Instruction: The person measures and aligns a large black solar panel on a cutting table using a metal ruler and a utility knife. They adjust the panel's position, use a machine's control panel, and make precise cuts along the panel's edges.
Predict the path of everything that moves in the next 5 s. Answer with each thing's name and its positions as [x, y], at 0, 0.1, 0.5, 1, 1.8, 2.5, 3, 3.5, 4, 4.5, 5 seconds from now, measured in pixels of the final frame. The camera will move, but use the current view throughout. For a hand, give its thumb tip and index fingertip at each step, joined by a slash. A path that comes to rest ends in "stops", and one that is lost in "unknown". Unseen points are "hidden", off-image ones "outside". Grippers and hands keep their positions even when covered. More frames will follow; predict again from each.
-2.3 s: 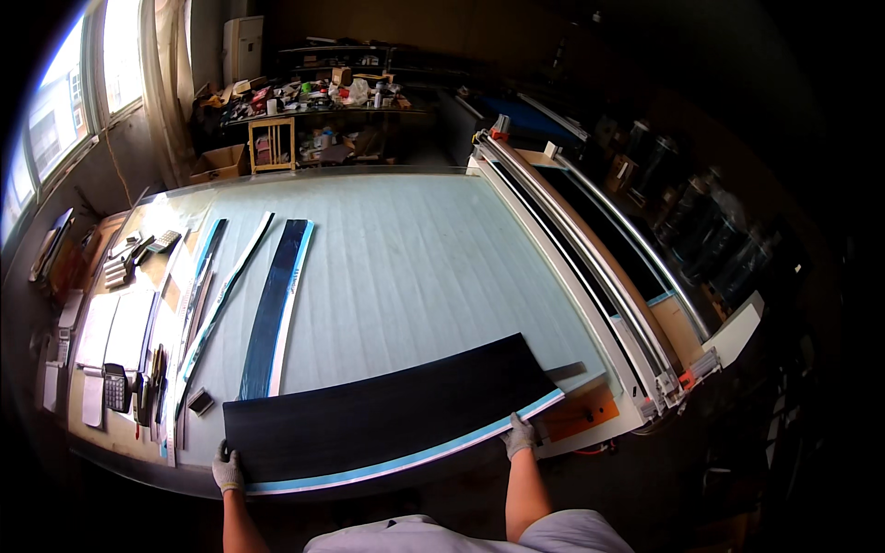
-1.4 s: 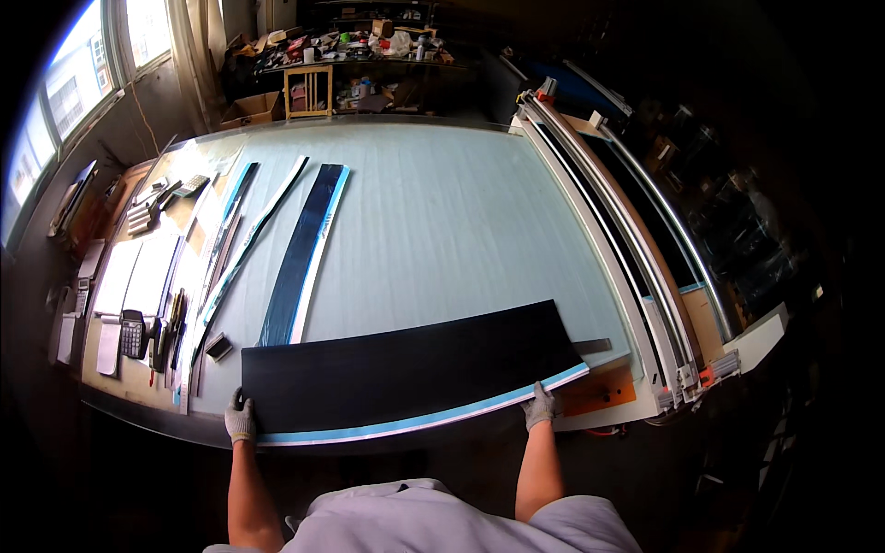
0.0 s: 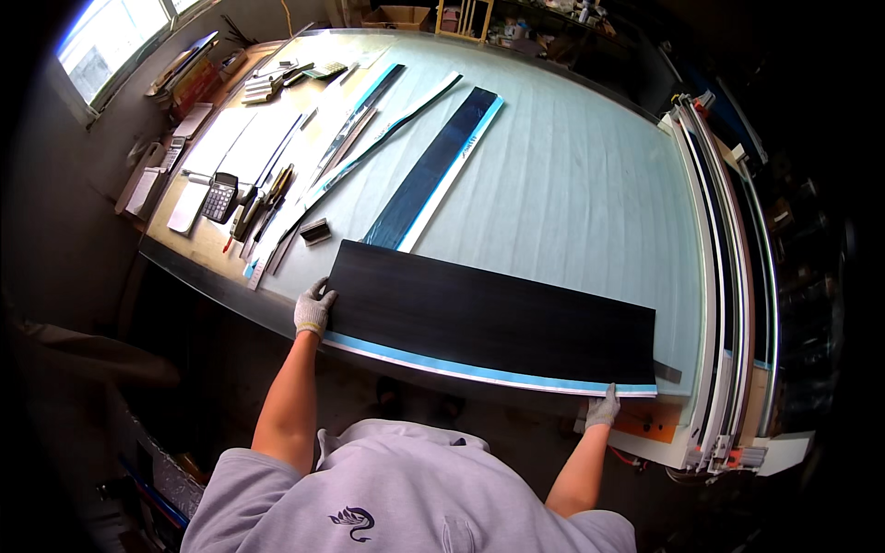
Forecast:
wide black sheet with blue and white edge: [487, 321] [488, 320] [488, 321] [458, 317] [358, 107] stops
left hand: [334, 293]/[327, 280] [334, 288]/[328, 282] [341, 312]/[348, 310] [306, 348]/[324, 331] [330, 174]/[327, 163] [254, 252]/[260, 269] [190, 257]/[186, 268] [209, 262]/[201, 270] [245, 281]/[236, 284] [368, 345]/[382, 315] [365, 311]/[379, 278]
right hand: [614, 381]/[612, 379] [614, 383]/[612, 380] [575, 381]/[569, 373] [566, 374]/[581, 356] [481, 325]/[478, 321] [422, 316]/[436, 322] [312, 302]/[318, 309] [330, 319]/[334, 332] [306, 316]/[316, 326] [438, 410]/[443, 424] [445, 471]/[443, 479]

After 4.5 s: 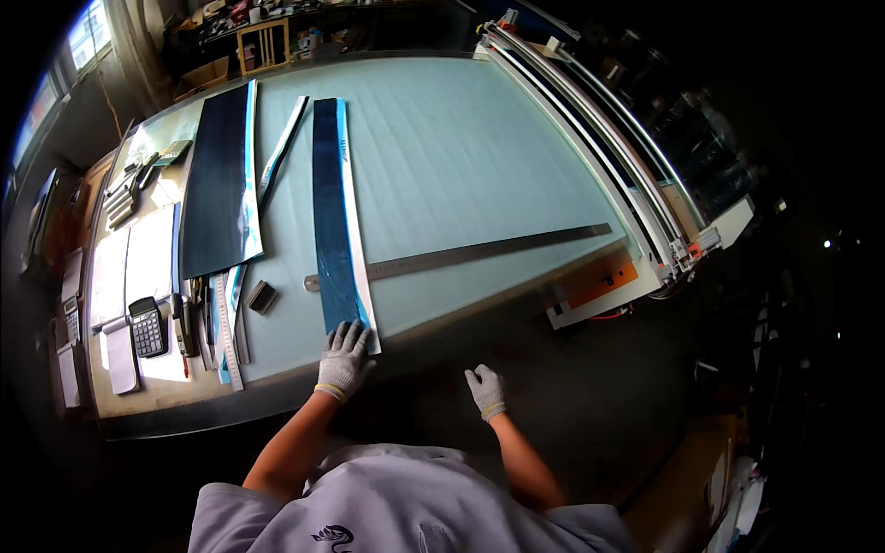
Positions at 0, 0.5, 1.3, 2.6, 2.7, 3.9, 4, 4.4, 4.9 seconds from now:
long steel ruler: [467, 253] [467, 253] [526, 258] [628, 232] stops
left hand: [373, 363]/[367, 330] [347, 339]/[340, 303] [474, 273]/[465, 264] [662, 253]/[656, 265] [662, 254]/[655, 267] [648, 264]/[648, 266] [647, 264]/[647, 264] [600, 277]/[600, 257] [515, 323]/[522, 293]
right hand: [464, 370]/[476, 378] [506, 412]/[509, 421] [601, 426]/[594, 431] [683, 257]/[685, 259] [680, 256]/[682, 257] [657, 271]/[657, 272] [655, 269]/[653, 269] [655, 261]/[650, 263] [655, 259]/[652, 258]

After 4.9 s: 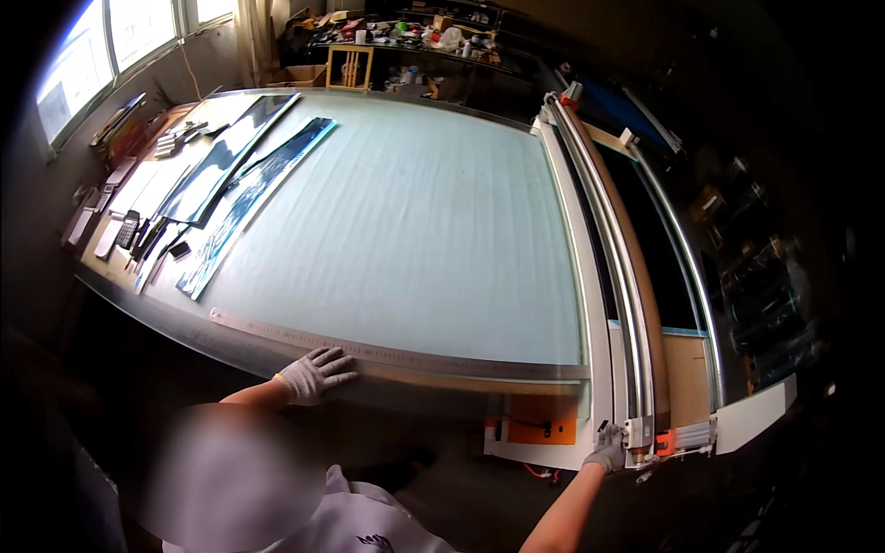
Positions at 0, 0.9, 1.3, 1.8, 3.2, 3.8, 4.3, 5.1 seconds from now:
long steel ruler: [394, 357] [376, 361] [344, 348] stops
small dark metal block: [180, 250] [180, 250] [185, 252] [185, 295] [190, 305] [189, 298] [175, 318] [160, 279]
small cutter blade: hidden hidden [260, 363] [195, 321] [194, 318] [225, 338] [193, 313] [190, 335]
left hand: [334, 396]/[358, 373] [295, 347]/[301, 317] [188, 259]/[185, 250] [194, 314]/[206, 310] [202, 296]/[205, 314] [198, 292]/[202, 304] [184, 310]/[191, 327] [182, 335]/[184, 329]
right hand: [621, 430]/[618, 427] [335, 406]/[339, 401] [262, 365]/[261, 365] [196, 323]/[195, 327] [210, 325]/[200, 333] [226, 337]/[226, 341] [196, 313]/[199, 317] [198, 334]/[198, 336]

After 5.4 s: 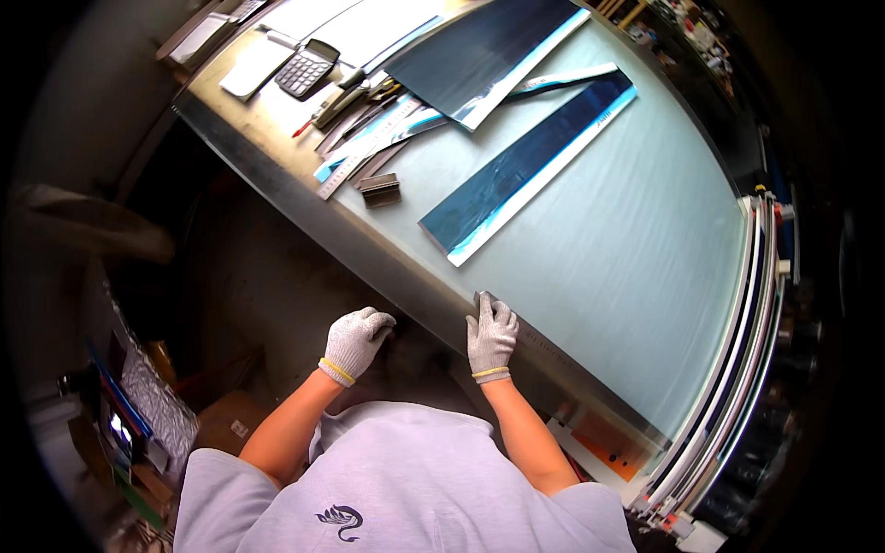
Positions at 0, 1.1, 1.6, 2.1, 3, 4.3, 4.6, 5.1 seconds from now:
small cutter blade: [477, 297] [470, 415] [574, 490] [640, 515] hidden hidden hidden [661, 510]
left hand: [387, 330]/[389, 325] [320, 472]/[305, 465] [362, 447]/[359, 433] [557, 412]/[572, 400] unknown
right hand: [470, 319]/[484, 296] [471, 418]/[466, 407] [578, 492]/[593, 484] [642, 520]/[643, 519] [665, 505]/[666, 507] [661, 505]/[672, 499] [665, 507]/[677, 502] [660, 516]/[663, 514]

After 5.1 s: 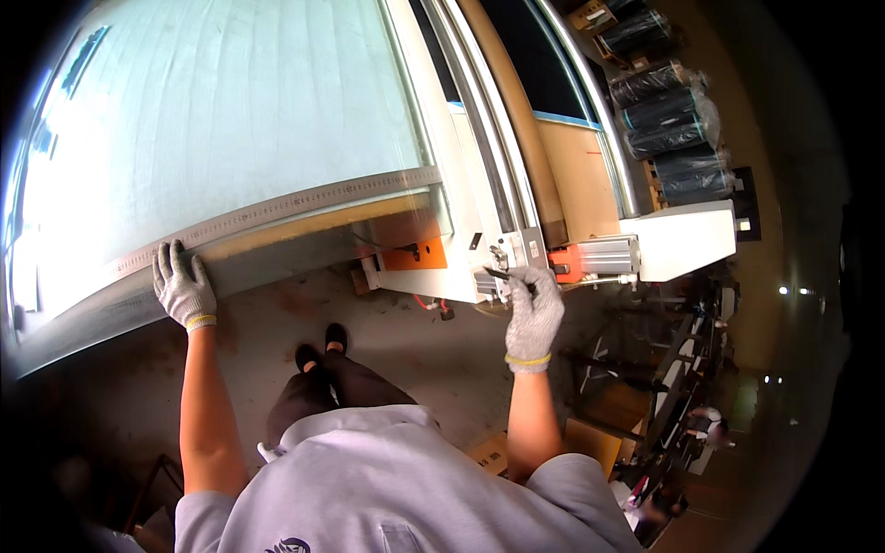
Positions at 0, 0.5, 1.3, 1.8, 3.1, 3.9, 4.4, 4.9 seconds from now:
small cutter blade: [498, 274] [299, 364] hidden hidden hidden hidden hidden hidden
left hand: [192, 258]/[175, 241] [200, 280]/[203, 265] unknown
right hand: [513, 283]/[513, 276] [312, 382]/[313, 398] unknown

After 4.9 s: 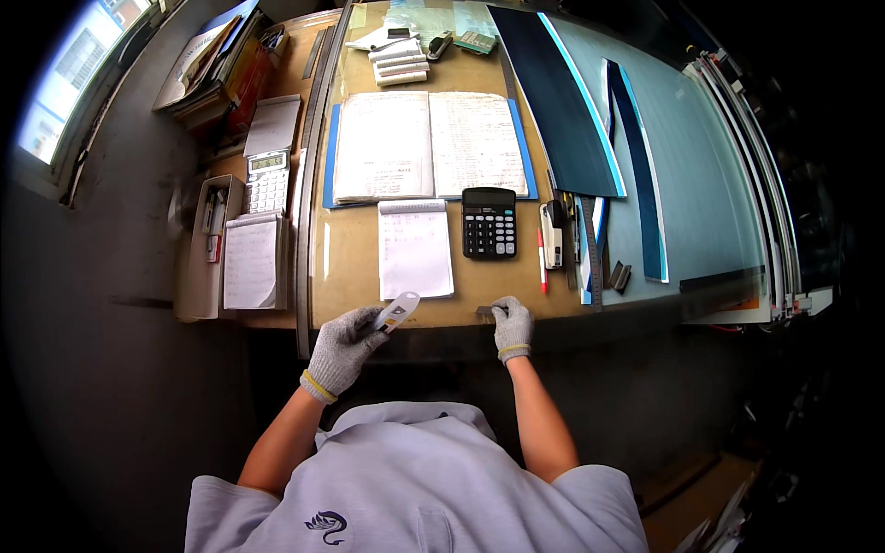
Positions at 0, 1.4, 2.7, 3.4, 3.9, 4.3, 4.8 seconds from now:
small cutter blade: [487, 311] [503, 286] [498, 286] [480, 339] hidden hidden hidden
clear plastic blade case with yellow label: [397, 312] [461, 328] [435, 320] [410, 311] [435, 334] [433, 337] [422, 337]
left hand: [385, 335]/[385, 317] [442, 335]/[441, 328] [414, 334]/[415, 320] [392, 326]/[396, 324] [406, 341]/[411, 344] [404, 343]/[412, 346] [414, 354]/[421, 335]
right hand: [493, 305]/[496, 301] [518, 284]/[511, 279] [504, 294]/[493, 286] [483, 355]/[482, 338] [492, 334]/[484, 314] [476, 339]/[462, 319] [448, 339]/[436, 288]

